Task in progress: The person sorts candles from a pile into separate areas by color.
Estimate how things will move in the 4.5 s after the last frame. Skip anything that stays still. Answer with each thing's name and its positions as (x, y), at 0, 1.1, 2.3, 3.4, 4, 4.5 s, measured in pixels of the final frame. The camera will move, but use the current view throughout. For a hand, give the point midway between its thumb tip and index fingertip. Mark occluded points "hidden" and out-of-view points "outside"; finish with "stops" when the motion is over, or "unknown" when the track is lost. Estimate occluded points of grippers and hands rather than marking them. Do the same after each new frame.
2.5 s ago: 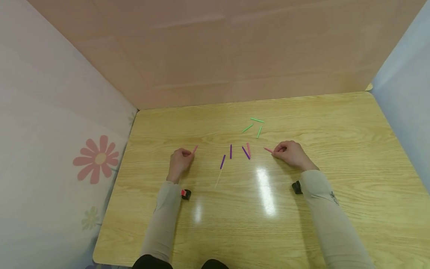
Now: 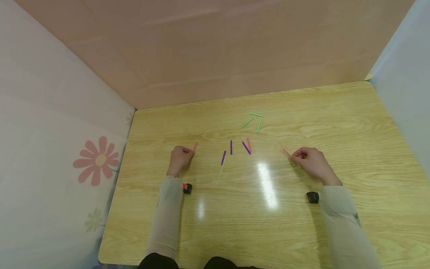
pink candle: (195, 147) (196, 147) (195, 147) (194, 147) (197, 148) (210, 145)
left hand: (195, 153) (196, 154) (196, 153) (194, 153) (197, 152) (209, 150)

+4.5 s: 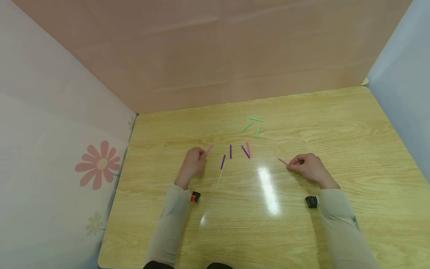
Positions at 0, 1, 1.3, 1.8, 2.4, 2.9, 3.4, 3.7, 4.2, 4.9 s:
pink candle: (210, 149) (240, 155) (251, 161) (265, 170) (274, 177) (277, 178) stops
left hand: (209, 155) (239, 161) (250, 168) (263, 176) (271, 183) (272, 184) (272, 184) (273, 184) (275, 185) (277, 185)

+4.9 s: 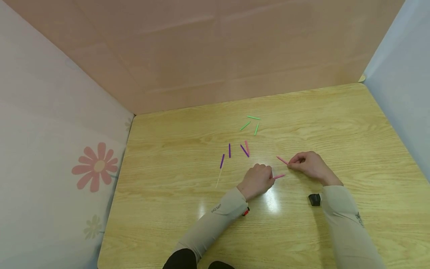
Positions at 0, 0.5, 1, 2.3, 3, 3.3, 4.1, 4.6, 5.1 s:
pink candle: (247, 147) (247, 147) hidden (247, 148) (249, 148) (252, 147) (253, 147) (257, 147) (261, 153)
left hand: (276, 183) (276, 181) (255, 153) (251, 144) (252, 146) (252, 146) (252, 150) (256, 151) (260, 159)

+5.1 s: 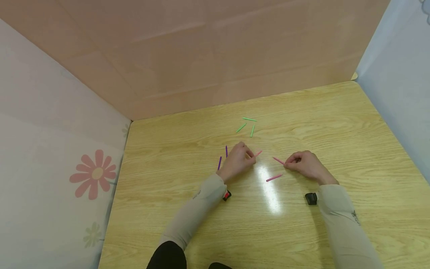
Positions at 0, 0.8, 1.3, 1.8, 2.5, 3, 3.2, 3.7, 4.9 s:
pink candle: (257, 155) (260, 163) (266, 167) stops
left hand: (257, 161) (261, 170) (267, 173) (268, 174) (269, 173) (269, 173) (269, 173) (270, 173) (247, 178)

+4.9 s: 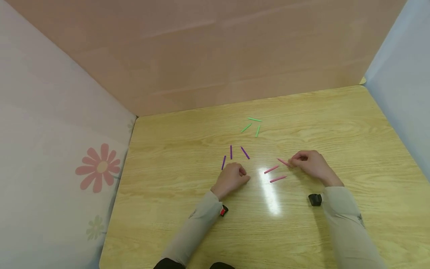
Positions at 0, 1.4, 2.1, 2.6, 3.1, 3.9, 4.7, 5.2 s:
purple candle: (224, 162) (224, 162) (223, 162) (221, 155) (220, 148) (220, 144) stops
left hand: (251, 178) (226, 170) (224, 171) (219, 163) (216, 154) (217, 148) stops
right hand: (295, 163) (250, 156) stops

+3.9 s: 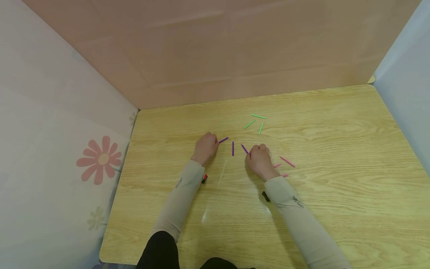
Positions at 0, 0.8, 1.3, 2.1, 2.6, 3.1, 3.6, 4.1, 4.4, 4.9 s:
purple candle: (233, 149) (233, 149) (233, 149) (233, 147) (235, 147) (235, 149) (230, 150) (223, 151) (220, 152) (217, 153)
left hand: (219, 144) (220, 145) (222, 146) (237, 154) (236, 157) (234, 158) (230, 161) (223, 161) (220, 160) (217, 162)

